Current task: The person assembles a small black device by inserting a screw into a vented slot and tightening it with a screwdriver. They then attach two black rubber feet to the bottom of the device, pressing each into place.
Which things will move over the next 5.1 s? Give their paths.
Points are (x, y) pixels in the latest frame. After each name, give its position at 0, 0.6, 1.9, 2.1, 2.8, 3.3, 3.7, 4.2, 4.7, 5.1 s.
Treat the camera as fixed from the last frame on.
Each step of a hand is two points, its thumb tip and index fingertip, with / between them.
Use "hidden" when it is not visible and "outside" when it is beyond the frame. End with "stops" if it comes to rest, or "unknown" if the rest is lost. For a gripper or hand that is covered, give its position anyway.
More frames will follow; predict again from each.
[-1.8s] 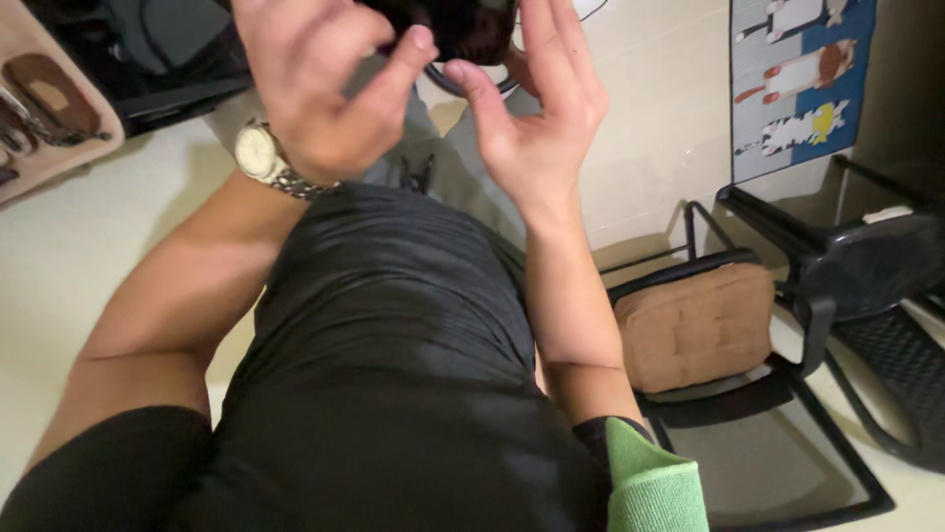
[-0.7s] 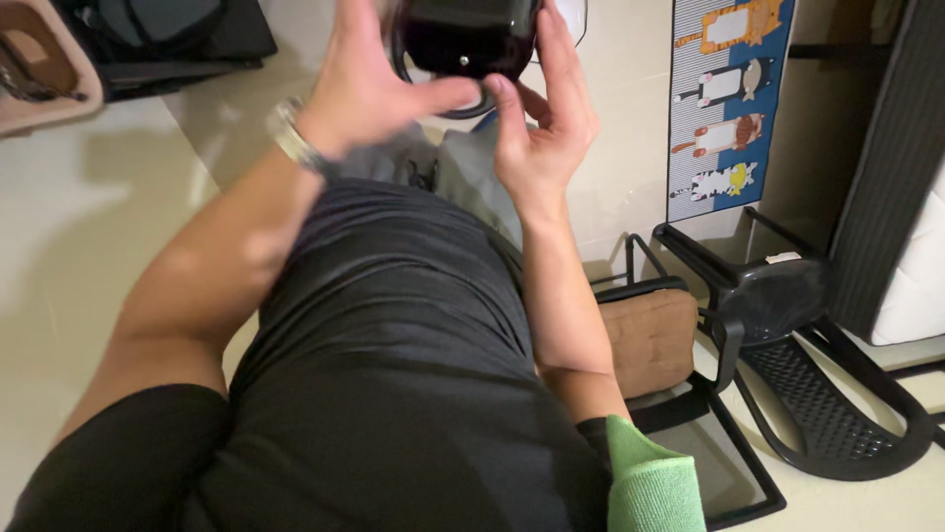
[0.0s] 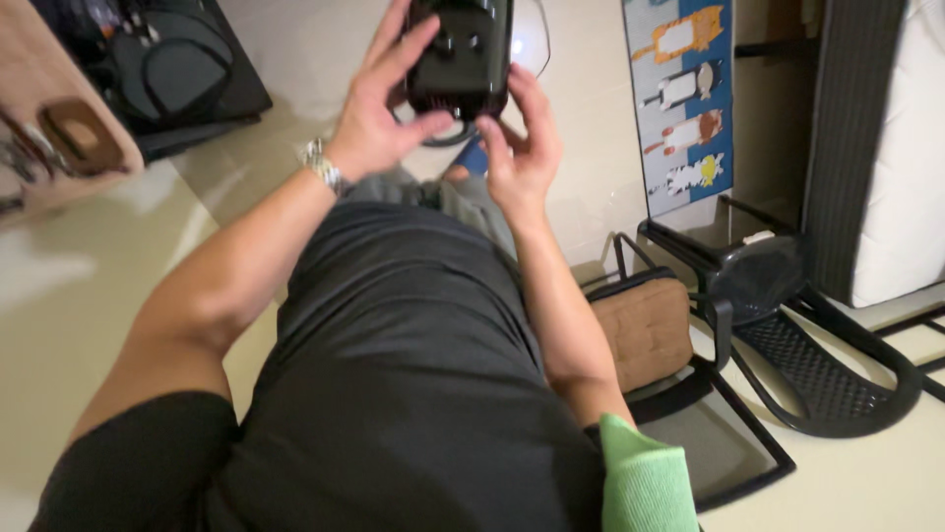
glossy black vented housing: (459, 53) (416, 44) (428, 41) (426, 39) (429, 35) (423, 35) (424, 39) (424, 36) (428, 38) (432, 37)
small silver screw: (458, 112) (420, 114) (442, 104) (441, 104) (446, 102) (435, 102) (434, 104) (426, 104) (438, 110) (448, 111)
left hand: (446, 124)/(434, 21) outside outside outside outside outside outside outside outside outside
right hand: (483, 119)/(511, 75) (427, 126)/(446, 123) (436, 108)/(438, 114) (439, 114)/(440, 114) (444, 110)/(450, 112) (432, 110)/(441, 110) (429, 113)/(445, 111) (422, 114)/(437, 107) (433, 123)/(445, 115) (450, 126)/(462, 112)

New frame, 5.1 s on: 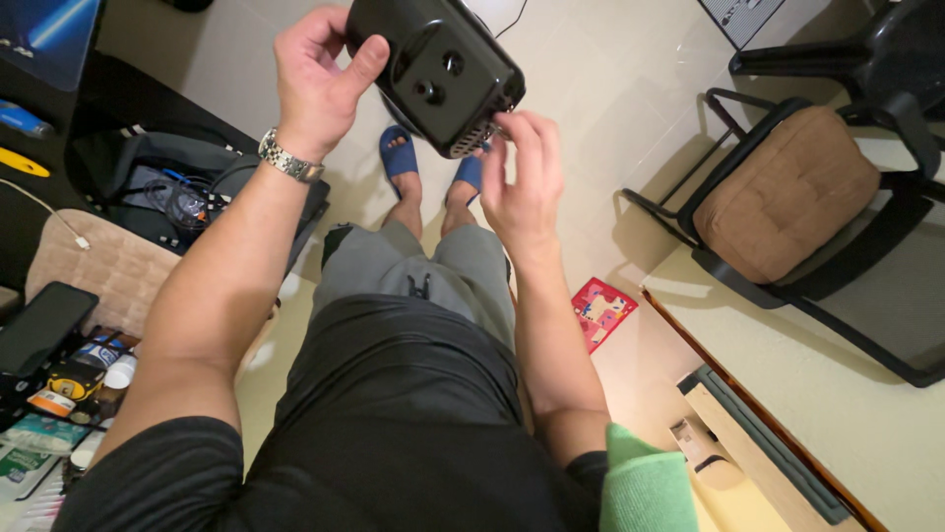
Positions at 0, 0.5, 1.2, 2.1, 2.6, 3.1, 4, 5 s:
glossy black vented housing: (439, 71) (432, 75) (431, 82) (442, 117) (475, 124) (463, 130) (442, 104) (446, 102)
small silver screw: (492, 130) (519, 150) (519, 156) (507, 178) (527, 171) (527, 187) (517, 189) (508, 177)
left hand: (382, 46)/(370, 35) (348, 26)/(361, 4) (355, 30)/(365, 10) unknown
right hand: (501, 141)/(504, 123) (515, 148)/(508, 150) (521, 153)/(510, 151) (505, 176)/(495, 172) (523, 174)/(515, 166) (523, 188)/(516, 178) (515, 184)/(510, 179) (508, 171)/(503, 166)

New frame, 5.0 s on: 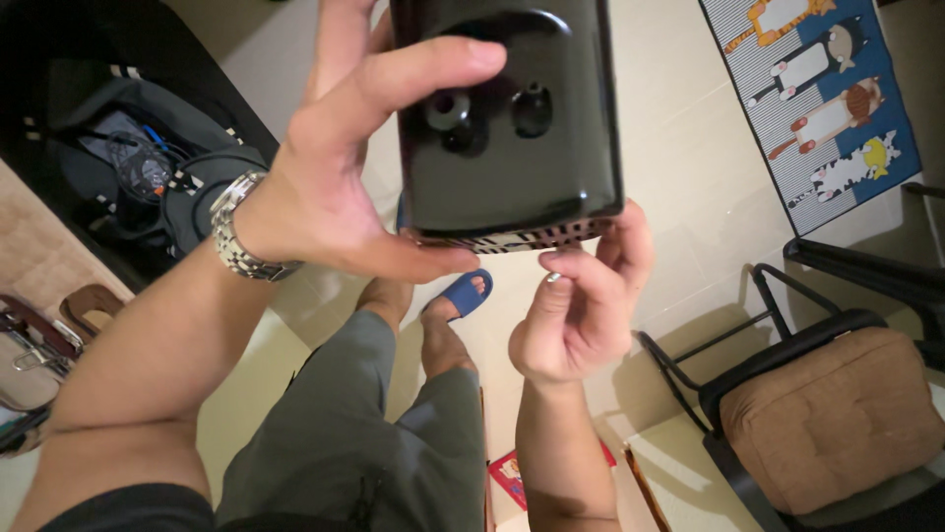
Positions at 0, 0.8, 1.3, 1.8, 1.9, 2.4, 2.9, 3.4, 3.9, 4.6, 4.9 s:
glossy black vented housing: (508, 118) (508, 131) (516, 130) (504, 132) (512, 133) (541, 154) (555, 167) (563, 169) (555, 166) (555, 162) (549, 158)
small silver screw: (552, 276) (548, 274) (554, 268) (547, 267) (551, 268) (574, 277) (572, 276) (559, 278) (562, 267) (565, 260) (557, 257)
left hand: (473, 251)/(468, 74) (488, 265)/(484, 121) (496, 271)/(492, 102) (495, 272)/(486, 108) (494, 268)/(486, 104) (482, 248)/(467, 97) (473, 255)/(462, 104) (493, 260)/(501, 119) (501, 269)/(515, 124) (502, 263)/(510, 116) (495, 261)/(506, 112)
right hand: (558, 268)/(551, 256) (555, 265)/(554, 257) (559, 261)/(556, 251) (564, 259)/(556, 248) (583, 266)/(584, 251) (582, 283)/(626, 284) (567, 274)/(594, 309) (534, 264)/(556, 300) (502, 325)/(556, 271) (540, 305)/(565, 263) (563, 268)/(573, 266)

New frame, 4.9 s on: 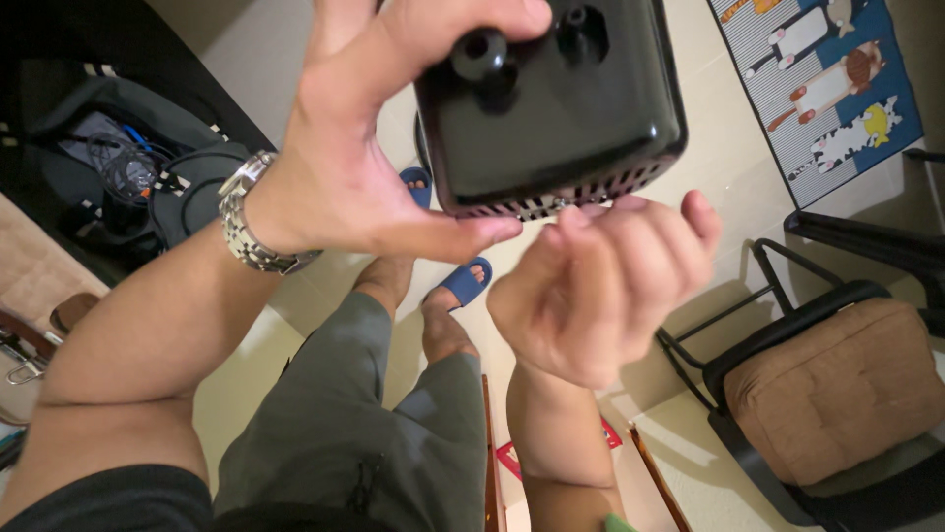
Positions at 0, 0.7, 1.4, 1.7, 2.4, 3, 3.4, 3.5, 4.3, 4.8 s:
glossy black vented housing: (546, 92) (536, 103) (542, 115) (537, 119) (557, 131) (573, 131) (566, 123) (564, 124) (550, 112) (566, 107)
small silver screw: (560, 202) hidden hidden hidden hidden hidden hidden hidden hidden (581, 255)
left hand: (495, 212)/(499, 39) (508, 237)/(499, 70) (496, 239)/(504, 89) (504, 246)/(508, 91) (503, 270)/(532, 80) (533, 258)/(549, 48) (534, 248)/(527, 56) (534, 250)/(533, 62) (547, 265)/(537, 56) (540, 264)/(544, 74)
right hand: (567, 215)/(576, 211) (559, 215)/(581, 233) (551, 247)/(675, 138) (553, 233)/(662, 143) (571, 248)/(638, 159) (590, 231)/(658, 156) (588, 232)/(669, 149) (586, 233)/(673, 152) (586, 242)/(685, 164) (592, 247)/(644, 243)

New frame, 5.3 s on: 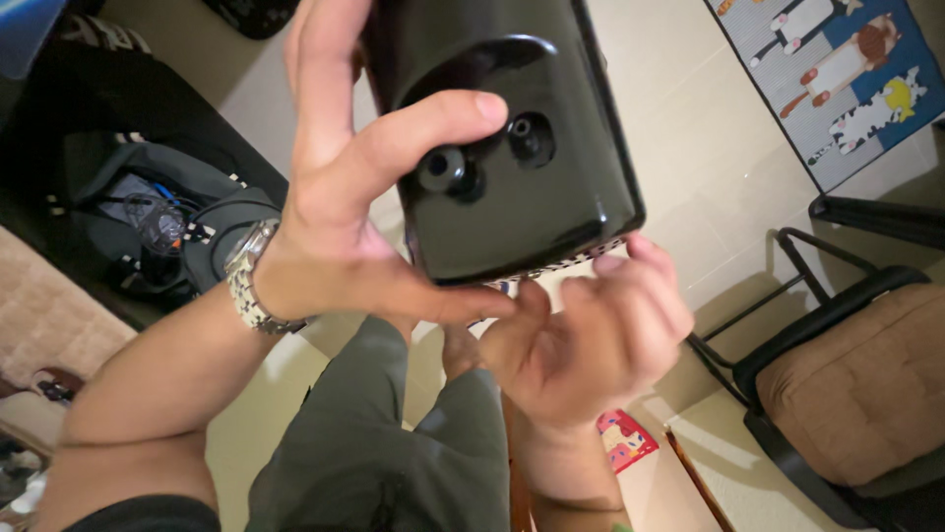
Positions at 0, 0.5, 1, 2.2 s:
glossy black vented housing: (502, 136) (501, 133) (505, 133) (415, 140)
small silver screw: (536, 267) (530, 263) (526, 258) (393, 116)
left hand: (511, 294)/(479, 111) (499, 281)/(475, 98) (498, 271)/(478, 101) (315, 142)/(206, 51)
right hand: (542, 268)/(546, 276) (574, 275)/(653, 252) (570, 244)/(657, 166) (532, 156)/(588, 119)

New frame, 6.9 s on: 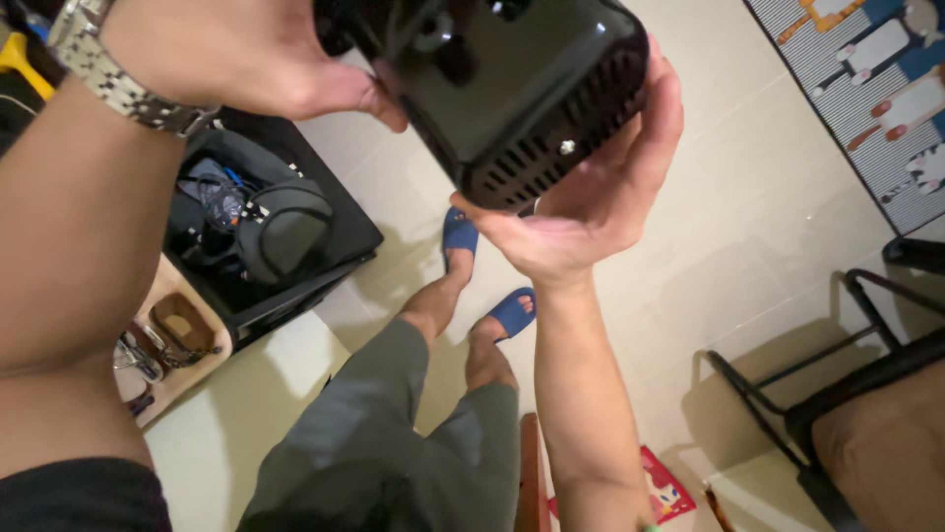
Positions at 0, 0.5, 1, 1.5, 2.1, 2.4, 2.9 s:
glossy black vented housing: (502, 86) (497, 71) (533, 89) (588, 41) outside outside outside
small silver screw: (567, 146) (542, 137) (584, 156) (654, 66) outside outside (754, 62)
right hand: (446, 193)/(677, 76) (425, 166)/(653, 70) (447, 198)/(708, 118) (528, 127)/(624, 51) (616, 75)/(705, 46) (634, 81)/(664, 52) (526, 196)/(857, 177)

